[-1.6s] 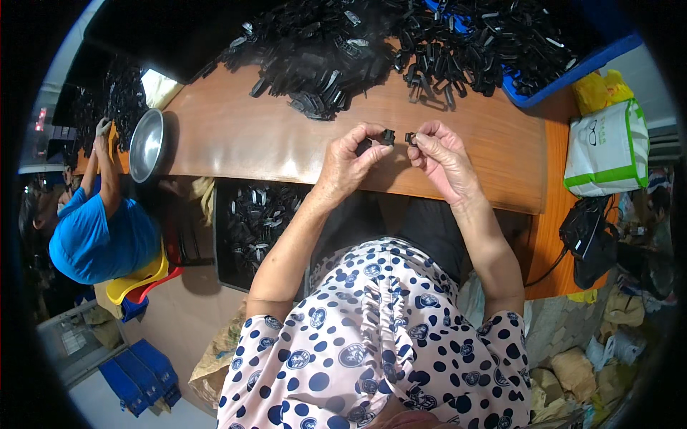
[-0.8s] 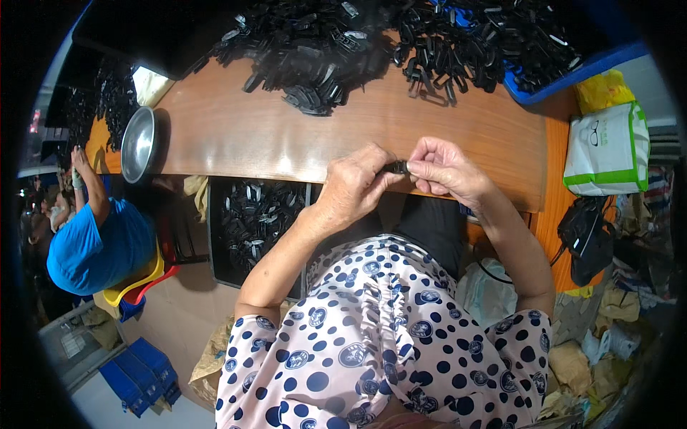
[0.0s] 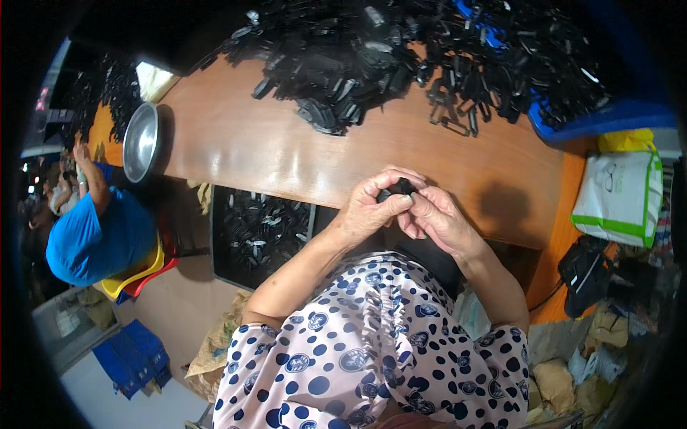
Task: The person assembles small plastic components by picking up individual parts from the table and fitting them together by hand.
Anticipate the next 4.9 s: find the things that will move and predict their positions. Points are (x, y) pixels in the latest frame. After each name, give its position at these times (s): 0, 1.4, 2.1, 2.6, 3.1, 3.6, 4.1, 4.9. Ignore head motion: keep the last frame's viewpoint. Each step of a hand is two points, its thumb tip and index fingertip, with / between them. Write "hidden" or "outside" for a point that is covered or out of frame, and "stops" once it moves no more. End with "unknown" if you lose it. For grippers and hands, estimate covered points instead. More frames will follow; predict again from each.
black plastic clip body: (399, 188) (317, 219) (311, 230) hidden hidden hidden hidden hidden
black plastic loop frame: (409, 191) (323, 223) (321, 230) hidden hidden hidden hidden hidden
black plastic clip body: hidden hidden hidden hidden hidden (342, 149) (379, 205) (387, 232)
black plastic loop frame: hidden hidden hidden hidden (449, 123) (425, 138) (398, 206) (400, 230)
left hand: (410, 198)/(419, 188) (325, 236)/(319, 233) (316, 233)/(320, 221) (301, 160)/(299, 139) (317, 129)/(317, 118) (352, 168)/(347, 135) (379, 214)/(382, 193) (390, 244)/(389, 225)
right hand: (413, 197)/(396, 204) (327, 227)/(322, 213) (326, 239)/(318, 229) (455, 168)/(453, 160) (460, 128)/(460, 114) (434, 142)/(440, 133) (407, 212)/(417, 204) (402, 228)/(396, 221)

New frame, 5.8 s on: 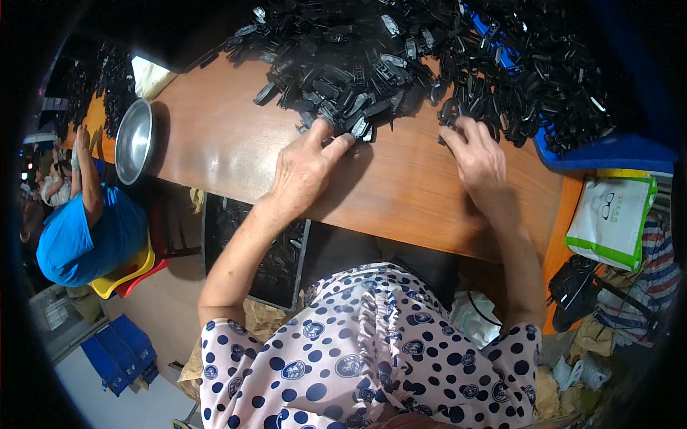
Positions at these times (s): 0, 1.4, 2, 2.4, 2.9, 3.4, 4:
black plastic clip body: (328, 137) (398, 217) (392, 236) (400, 209) (388, 205) hidden hidden
black plastic loop frame: (444, 137) (421, 221) (401, 237) (410, 225) (396, 208) hidden hidden
black plastic clip body: hidden hidden hidden (309, 137) (309, 137) (295, 132) (345, 178)
black plastic loop frame: hidden (475, 143) (475, 143) (475, 143) (475, 143) (475, 143) (425, 168)
left hand: (331, 154)/(344, 139) (398, 228)/(400, 213) (394, 247)/(392, 230) (398, 227)/(400, 213) (397, 214)/(409, 201) (294, 146)/(306, 132) (357, 185)/(356, 167)
right hand: (458, 148)/(450, 132) (417, 229)/(418, 218) (408, 236)/(409, 234) (408, 221)/(383, 225) (398, 211)/(379, 210) (480, 147)/(476, 133) (426, 175)/(421, 165)

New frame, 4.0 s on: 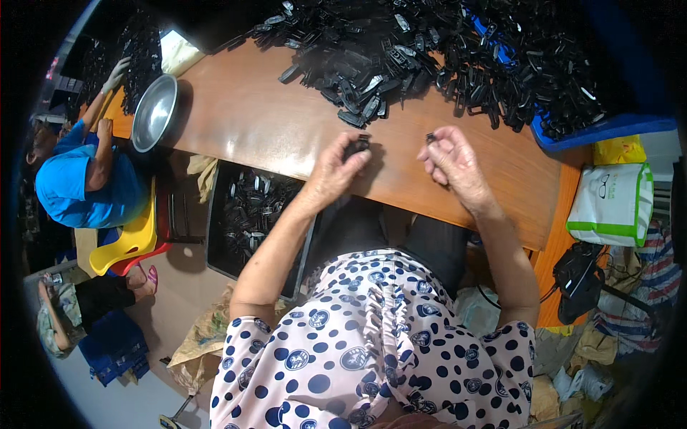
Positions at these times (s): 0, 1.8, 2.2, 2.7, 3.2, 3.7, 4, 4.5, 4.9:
black plastic clip body: (357, 146) (402, 192) (352, 209) (304, 213) hidden hidden hidden hidden hidden
black plastic loop frame: (430, 138) (411, 193) (361, 214) (308, 216) hidden hidden hidden hidden hidden
black plastic clip body: hidden hidden hidden hidden hidden (378, 149) (406, 175) (399, 206) (408, 224)
black plastic loop frame: hidden hidden hidden hidden hidden (438, 133) (428, 177) (411, 210) (411, 225)
left hand: (367, 156)/(367, 142) (405, 202)/(402, 192) (360, 222)/(363, 208) (312, 227)/(308, 215) (350, 117)/(327, 121) (381, 159)/(376, 142) (404, 187)/(405, 169) (394, 211)/(399, 199) (401, 234)/(408, 222)
right hand: (431, 145)/(426, 138) (415, 189)/(401, 191) (366, 205)/(345, 221) (385, 193)/(386, 179) (446, 102)/(457, 99) (440, 140)/(440, 132) (427, 184)/(430, 173) (410, 219)/(411, 212) (412, 230)/(412, 229)

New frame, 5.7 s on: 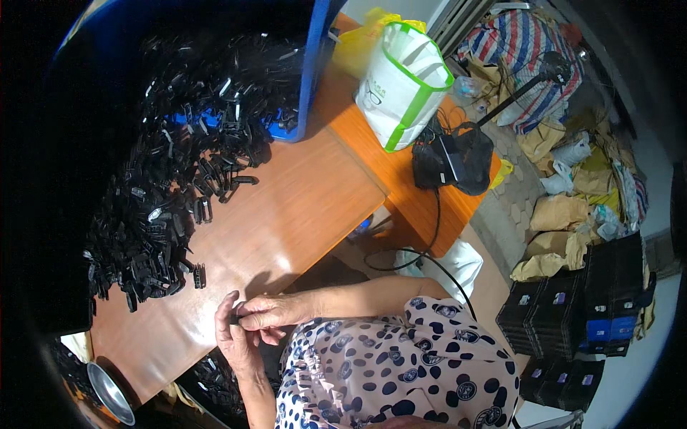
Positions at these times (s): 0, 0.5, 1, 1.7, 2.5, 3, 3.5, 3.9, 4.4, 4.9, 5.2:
black plastic clip body: hidden hidden hidden (165, 285) (210, 294) (220, 296) (238, 319) (213, 325) (223, 361) hidden hidden
black plastic loop frame: hidden hidden hidden hidden (220, 278) (221, 293) (249, 305) (224, 327) (225, 359) hidden hidden
left hand: (235, 326)/(235, 305) (176, 298)/(176, 292) (187, 277)/(178, 271) (170, 289)/(158, 282) (206, 298)/(211, 289) (225, 305)/(217, 293) (245, 324)/(233, 322) (218, 339)/(210, 329) (229, 362)/(215, 347) (181, 341)/(171, 334) (159, 296)/(147, 297)
right hand: (240, 320)/(239, 333) (234, 210)/(225, 188) (224, 205)/(213, 198) (244, 242)/(241, 233) (223, 273)/(219, 271) (222, 291)/(220, 289) (246, 304)/(248, 295) (210, 324)/(212, 320) (226, 370)/(225, 374) (241, 293)/(241, 289) (232, 223)/(232, 215)

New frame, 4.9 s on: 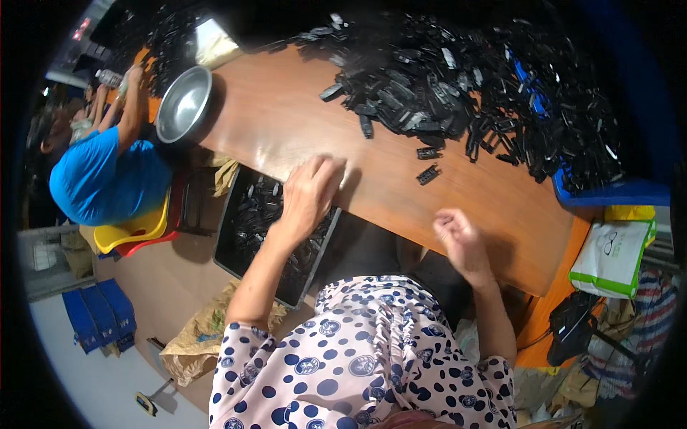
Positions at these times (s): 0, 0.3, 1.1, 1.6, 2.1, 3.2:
black plastic clip body: (366, 127) (355, 119) (381, 173) (453, 217) (448, 226) (424, 260)
black plastic loop frame: (507, 160) (507, 160) (507, 159) (471, 217) (466, 218) (433, 266)
left hand: (337, 179)/(340, 165) (362, 128)/(350, 113) (383, 182)/(376, 181) (460, 229)/(463, 212) (449, 237)/(453, 217) (413, 263)/(427, 251)
right hand: (435, 227)/(434, 223) (489, 184)/(494, 179) (507, 165)/(508, 152) (476, 216)/(482, 192) (466, 217)/(465, 202) (430, 264)/(426, 260)

